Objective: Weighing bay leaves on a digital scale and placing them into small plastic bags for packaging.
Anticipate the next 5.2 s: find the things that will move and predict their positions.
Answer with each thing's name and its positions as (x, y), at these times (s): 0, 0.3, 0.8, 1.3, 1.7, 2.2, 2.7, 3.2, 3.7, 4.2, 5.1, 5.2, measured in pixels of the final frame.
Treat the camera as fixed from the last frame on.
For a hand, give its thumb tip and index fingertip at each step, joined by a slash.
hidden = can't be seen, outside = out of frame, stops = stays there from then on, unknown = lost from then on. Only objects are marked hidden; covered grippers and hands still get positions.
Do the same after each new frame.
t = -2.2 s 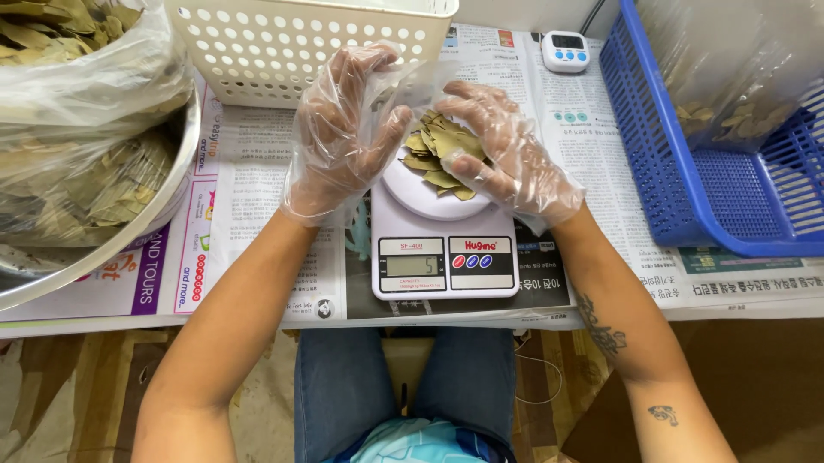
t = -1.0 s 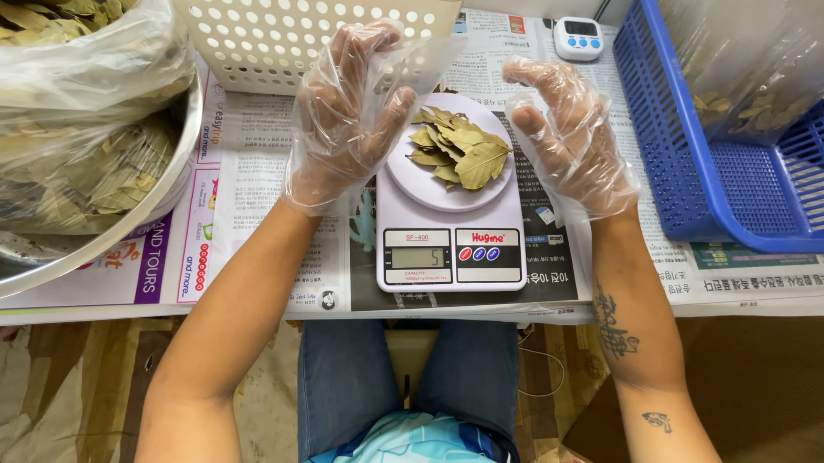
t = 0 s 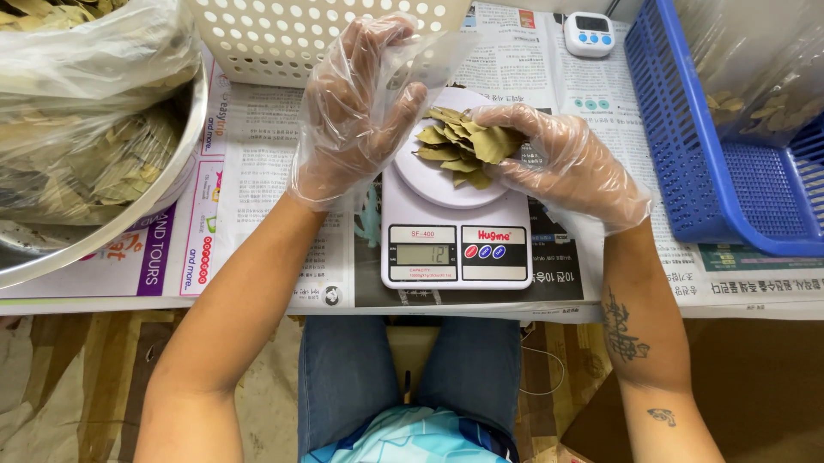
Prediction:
small clear plastic bag: (427, 62) (426, 61) (425, 62) (428, 64) (432, 68) (430, 65) (429, 62) (408, 66) (344, 59) (348, 62) (355, 67) (359, 65)
handful of bay leaves: hidden hidden hidden hidden (468, 129) (489, 110) (517, 81) (510, 84) outside outside hidden hidden
left hand: (423, 82)/(407, 50) (423, 79)/(395, 82) (422, 81)/(408, 32) (423, 82)/(407, 74) (428, 82)/(414, 46) (425, 81)/(395, 7) (427, 80)/(404, 18) (405, 73)/(392, 32) (362, 82)/(335, 9) (346, 84)/(322, 90) (371, 90)/(345, 20) (368, 94)/(348, 26)
right hand: (491, 169)/(474, 119) (502, 150)/(504, 81) (501, 145)/(501, 100) (481, 177)/(469, 121) (497, 139)/(485, 115) (507, 116)/(513, 89) (524, 96)/(544, 75) (520, 96)/(540, 76) (454, 1)/outside outside (493, 137)/(470, 106) (466, 179)/(441, 110)

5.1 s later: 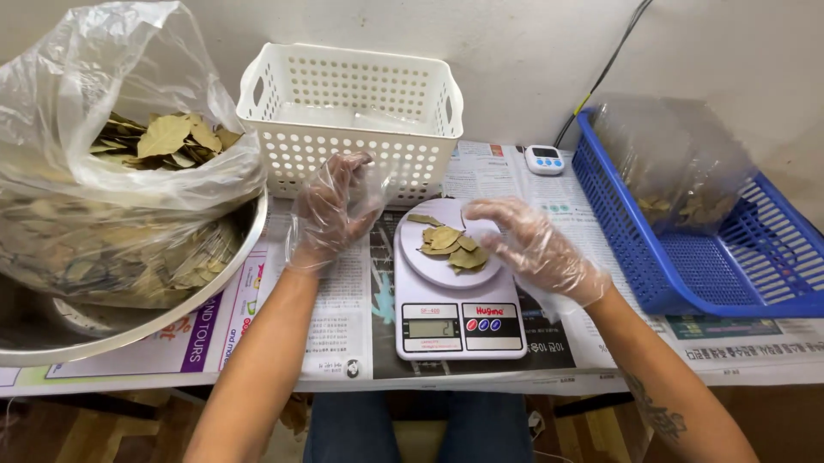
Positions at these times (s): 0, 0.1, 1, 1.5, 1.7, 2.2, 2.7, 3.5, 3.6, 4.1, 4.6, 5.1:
small clear plastic bag: (376, 186) (379, 185) (398, 194) (397, 194) (389, 191) (385, 188) (390, 185) (392, 189) stops
single bay leaf: hidden hidden hidden hidden hidden (448, 187) (473, 190) (451, 213) stops
left hand: (387, 202)/(370, 157) (385, 204)/(372, 161) (400, 209)/(386, 172) (397, 213)/(386, 173) (396, 209)/(383, 172) (389, 205)/(377, 172) (386, 204)/(376, 170) (384, 199)/(377, 172) stops
right hand: (480, 230)/(462, 210) (463, 259)/(440, 213) (466, 266)/(449, 201) (456, 213)/(444, 207) (451, 213)/(448, 207) (446, 185)/(443, 184) (462, 183)/(462, 190) (475, 221)/(485, 218) (481, 218)/(485, 216) (492, 219)/(491, 219) (488, 210)/(486, 211) (486, 210)/(490, 215)

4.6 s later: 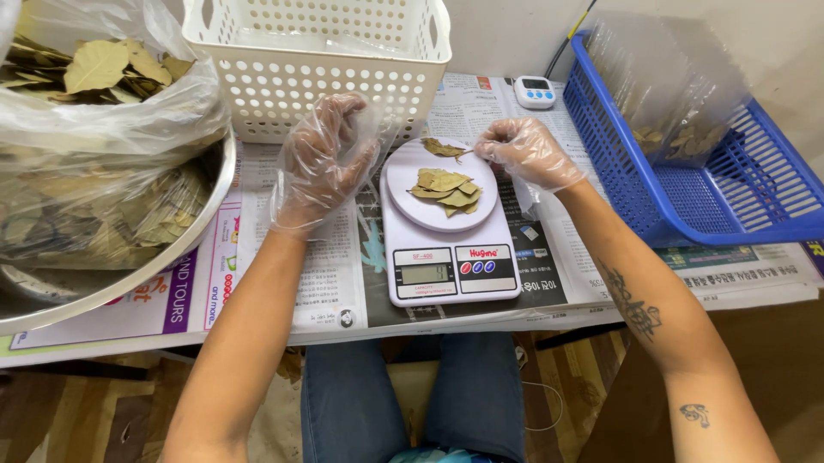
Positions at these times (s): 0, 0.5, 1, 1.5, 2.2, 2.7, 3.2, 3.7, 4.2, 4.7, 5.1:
small clear plastic bag: (379, 129) (377, 129) (366, 127) (373, 128) (383, 136) (409, 129) (406, 131) (400, 129) (409, 137) stops
portion of bay leaves: (445, 192) (445, 192) (445, 192) (445, 192) (445, 192) (445, 192) (445, 192) (437, 191) (445, 191) (446, 206) (452, 225)
left hand: (377, 144)/(363, 107) (376, 144)/(362, 109) (366, 135)/(356, 102) (367, 136)/(362, 106) (383, 151)/(371, 114) (406, 143)/(398, 115) (403, 148)/(391, 118) (396, 145)/(389, 120) (412, 157)/(398, 117) (405, 164)/(398, 127) (408, 168)/(402, 129)
right hand: (477, 148)/(475, 149) (475, 148)/(480, 154) outside (409, 54)/(414, 70) (503, 134)/(487, 114) (485, 159)/(478, 157) (478, 135)/(473, 135) (433, 203)/(411, 171) (452, 228)/(424, 186) (454, 223)/(419, 204) (455, 230)/(445, 233)

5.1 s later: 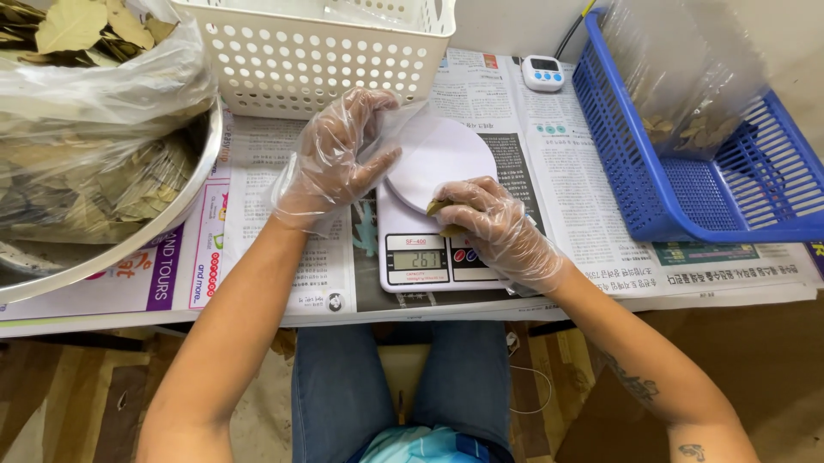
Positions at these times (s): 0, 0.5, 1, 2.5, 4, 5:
small clear plastic bag: (400, 123) (401, 116) (390, 104) (392, 118) (407, 121) (405, 128)
portion of bay leaves: (445, 212) (491, 130) (448, 80) (416, 95) (411, 126) (395, 145)
small pale bay leaf: hidden hidden (463, 152) (463, 152) (469, 148) (437, 128)
left hand: (400, 151)/(395, 109) (407, 146)/(382, 74) (410, 150)/(364, 69) (409, 150)/(366, 72) (399, 158)/(382, 69) (411, 165)/(388, 77)
right hand: (446, 220)/(436, 222) (479, 127)/(485, 108) (445, 107)/(427, 70) (418, 103)/(417, 83) (477, 153)/(471, 144) (440, 123)/(433, 122)

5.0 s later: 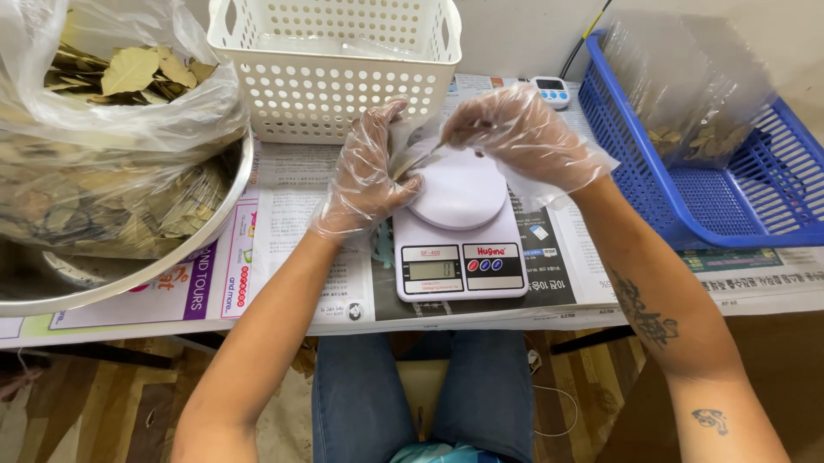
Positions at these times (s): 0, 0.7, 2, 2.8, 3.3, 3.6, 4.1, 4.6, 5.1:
small clear plastic bag: (416, 144) (446, 120) (458, 84) (450, 88) (453, 83) (429, 65) (413, 63) (446, 72) (431, 75)
portion of bay leaves: (408, 161) (441, 141) (453, 95) (440, 106) (440, 105) (410, 88) (397, 85) (429, 84) (414, 95)
bay leaf with stem: hidden hidden hidden (476, 70) (469, 88) (491, 10) outside (118, 47) hidden
left hand: (422, 177)/(401, 100) (470, 155)/(430, 66) (459, 140)/(475, 129) (455, 132)/(462, 114) (442, 121)/(457, 109) (401, 104)/(426, 94) (394, 99)/(402, 85) (400, 121)/(404, 112) (398, 106)/(415, 96)
right hand: (448, 138)/(441, 137) (467, 110)/(458, 107) (470, 78)/(475, 76) (474, 88)/(481, 79) (491, 79)/(489, 81) (515, 16)/(521, 16) outside (170, 52)/(173, 51) (465, 16)/outside

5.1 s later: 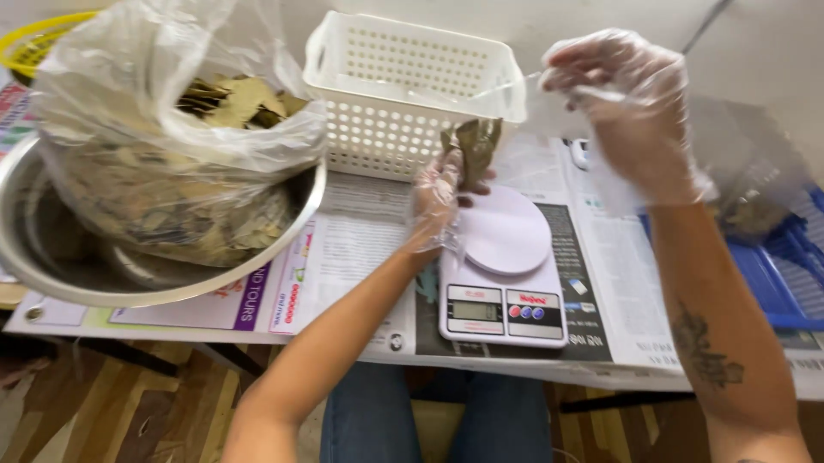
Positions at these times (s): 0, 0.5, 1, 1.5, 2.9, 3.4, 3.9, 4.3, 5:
small clear plastic bag: (489, 131) (498, 135) (509, 155) (514, 163) (509, 156) (510, 150) (515, 207) (519, 218) (508, 218)
portion of bay leaves: (471, 147) (479, 149) (499, 160) (501, 173) (498, 162) (504, 157) (508, 204) (518, 220) (508, 220)
left hand: (455, 155)/(470, 147) (471, 154)/(477, 141) (497, 162)/(491, 147) (512, 187)/(503, 164) (494, 174)/(489, 161) (490, 173)/(483, 155) (494, 213)/(482, 171) (504, 216)/(508, 187) (487, 215)/(499, 201)
right hand: (547, 90)/(546, 68) (568, 134)/(563, 132) (524, 150)/(529, 151) (524, 164)/(527, 152) (530, 161)/(538, 160) (545, 160)/(556, 161) (545, 231)/(551, 233) (578, 206)/(573, 189) (538, 228)/(514, 203)

